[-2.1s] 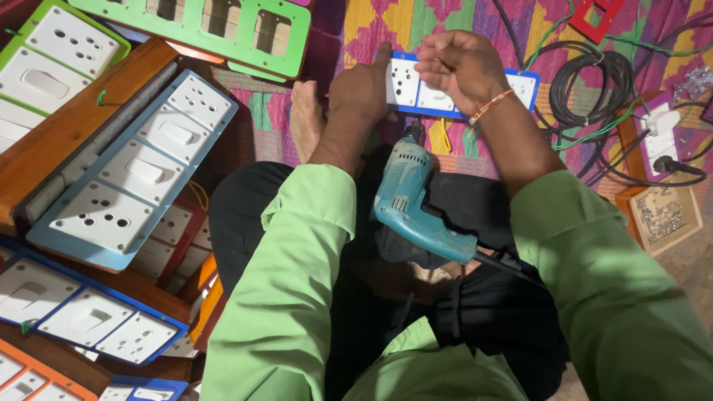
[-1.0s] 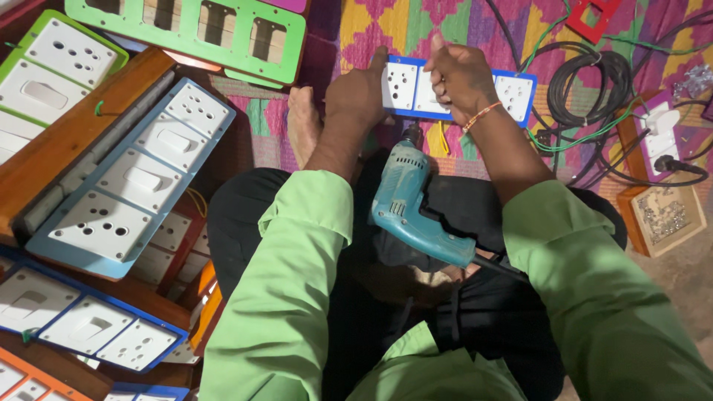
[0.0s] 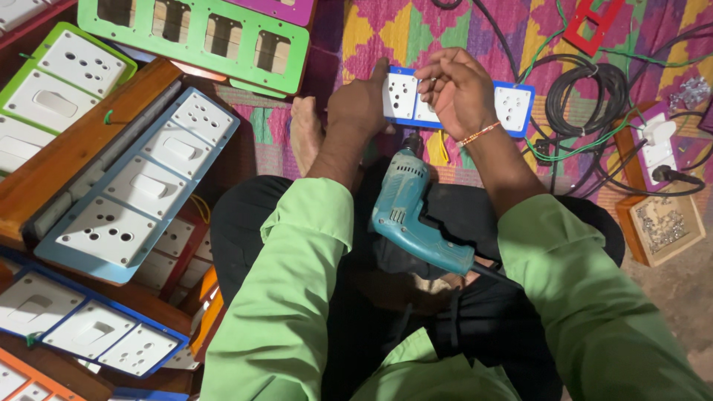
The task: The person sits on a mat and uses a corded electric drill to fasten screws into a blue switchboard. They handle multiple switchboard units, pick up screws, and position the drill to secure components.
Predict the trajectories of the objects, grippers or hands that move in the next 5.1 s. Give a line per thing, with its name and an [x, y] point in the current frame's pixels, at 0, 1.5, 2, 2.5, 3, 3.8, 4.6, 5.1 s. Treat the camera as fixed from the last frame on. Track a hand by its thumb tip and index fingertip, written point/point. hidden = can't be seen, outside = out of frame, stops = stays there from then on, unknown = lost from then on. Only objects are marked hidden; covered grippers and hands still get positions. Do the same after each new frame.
left hand: [387, 132]/[383, 58] [386, 128]/[383, 58] [386, 126]/[385, 56] [384, 113]/[385, 56] [383, 115]/[383, 55] [386, 127]/[383, 56] stops
right hand: [446, 60]/[435, 58] [416, 60]/[414, 57] [403, 68]/[407, 62] [403, 72]/[410, 62] [409, 57]/[413, 52] [422, 118]/[419, 115] [441, 119]/[436, 107] [430, 124]/[428, 118]

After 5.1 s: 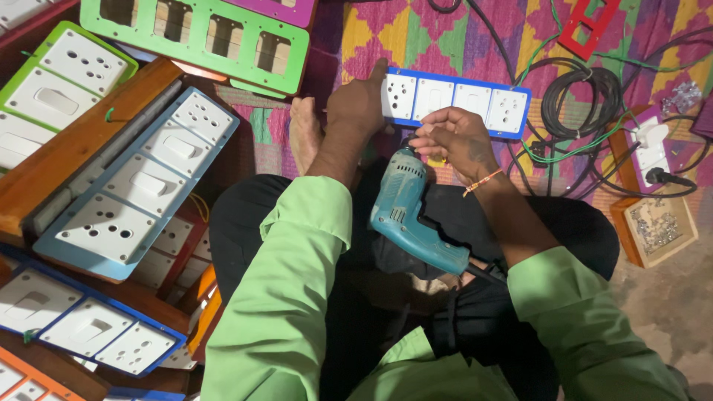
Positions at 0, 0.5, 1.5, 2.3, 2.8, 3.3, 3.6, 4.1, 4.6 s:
left hand: [385, 133]/[381, 58] [385, 127]/[382, 56] [385, 129]/[383, 57] [382, 122]/[385, 56] [384, 114]/[386, 56] [383, 124]/[386, 56] [381, 122]/[386, 55] [381, 108]/[387, 56] [378, 99]/[386, 56]
right hand: [427, 126]/[425, 120] [437, 127]/[429, 115] [420, 127]/[422, 118] [406, 120]/[404, 116] [399, 125]/[395, 121] [401, 121]/[399, 118] [401, 120]/[399, 118] [402, 129]/[398, 124] [398, 135]/[401, 130]

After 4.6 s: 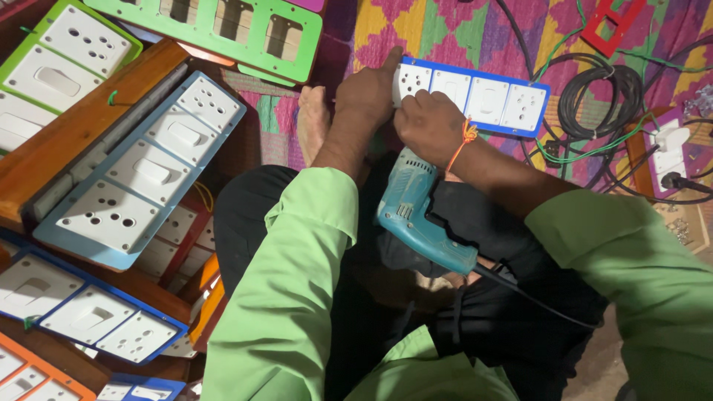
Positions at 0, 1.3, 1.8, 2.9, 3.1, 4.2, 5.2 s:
teal corded electric drill: [408, 207] [408, 207] [408, 207] [408, 207] [408, 207] [432, 201] [618, 167]
left hand: [386, 91]/[396, 45] [391, 105]/[396, 45] [392, 119]/[397, 45] [389, 121]/[396, 46] [389, 113]/[397, 44] [400, 108]/[407, 47] [399, 112]/[413, 55]
right hand: [406, 129]/[409, 124] [414, 122]/[406, 119] [413, 119]/[406, 117] [420, 121]/[413, 112] [454, 128]/[447, 114] [450, 248]/[453, 200] [618, 206]/[615, 213]

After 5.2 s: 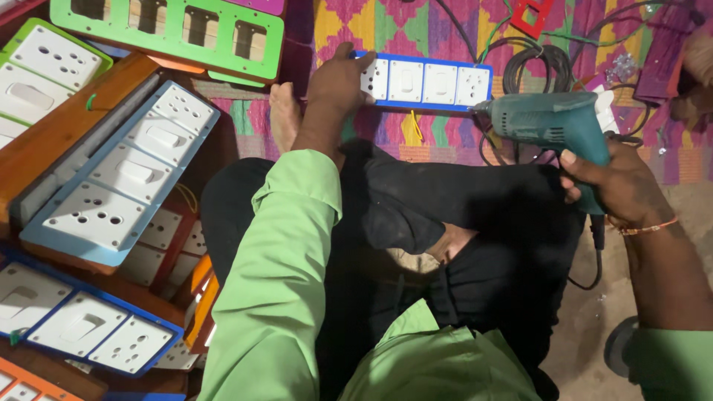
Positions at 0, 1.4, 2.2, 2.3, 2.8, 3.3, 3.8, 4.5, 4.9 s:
teal corded electric drill: [557, 123] [560, 120] [561, 118] [561, 117] [562, 118] [559, 117] [556, 104] [582, 96] [593, 51]
right hand: [563, 155]/[562, 162] [566, 150]/[562, 162] [570, 147]/[564, 159] [570, 146]/[564, 158] [574, 147]/[566, 157] [567, 148]/[562, 157] [556, 143]/[571, 154] [591, 127]/[587, 135] [609, 72]/[603, 83]

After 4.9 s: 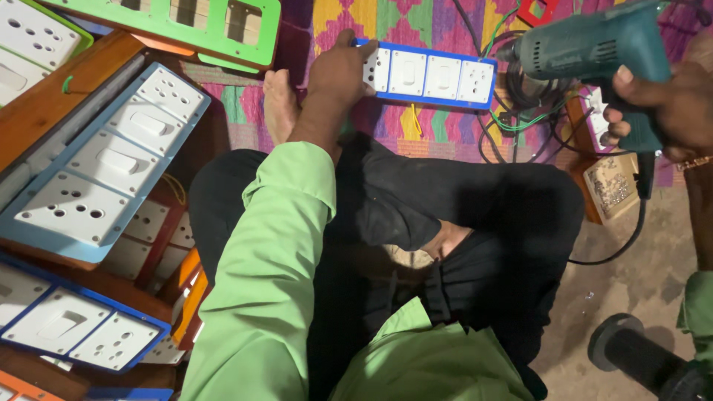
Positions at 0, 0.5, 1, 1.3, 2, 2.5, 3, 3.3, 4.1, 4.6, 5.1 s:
teal corded electric drill: [602, 50] [588, 47] [587, 46] [586, 47] [587, 44] [588, 45] [590, 47] [589, 46] [582, 47] [580, 39] [572, 52]
right hand: [616, 73]/[609, 84] [601, 70]/[599, 93] [597, 69]/[595, 83] [600, 71]/[598, 86] [603, 65]/[600, 84] [603, 68]/[600, 86] [604, 66]/[601, 87] [605, 69]/[596, 85] [586, 76]/[591, 99] [573, 70]/[585, 81] [571, 84]/[587, 107]

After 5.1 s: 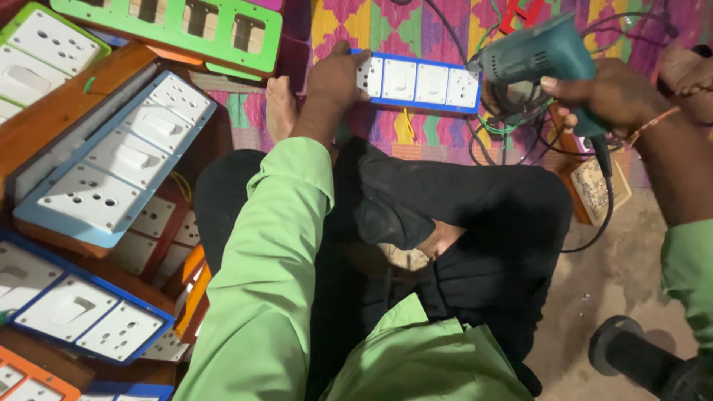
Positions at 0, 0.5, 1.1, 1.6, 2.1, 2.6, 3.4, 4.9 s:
teal corded electric drill: [546, 58] [530, 34] [440, 22] [440, 21] [443, 23] [444, 21] [437, 27] [453, 99]
left hand: [362, 100]/[368, 50] [362, 95]/[353, 39] [369, 96]/[355, 40] [367, 89]/[356, 43] stops
right hand: [546, 86]/[563, 107] [539, 64]/[540, 77] [453, 48]/[465, 63] [453, 46]/[466, 59] [457, 46]/[467, 61] [458, 45]/[465, 58] [445, 60]/[472, 71] [468, 129]/[468, 138]

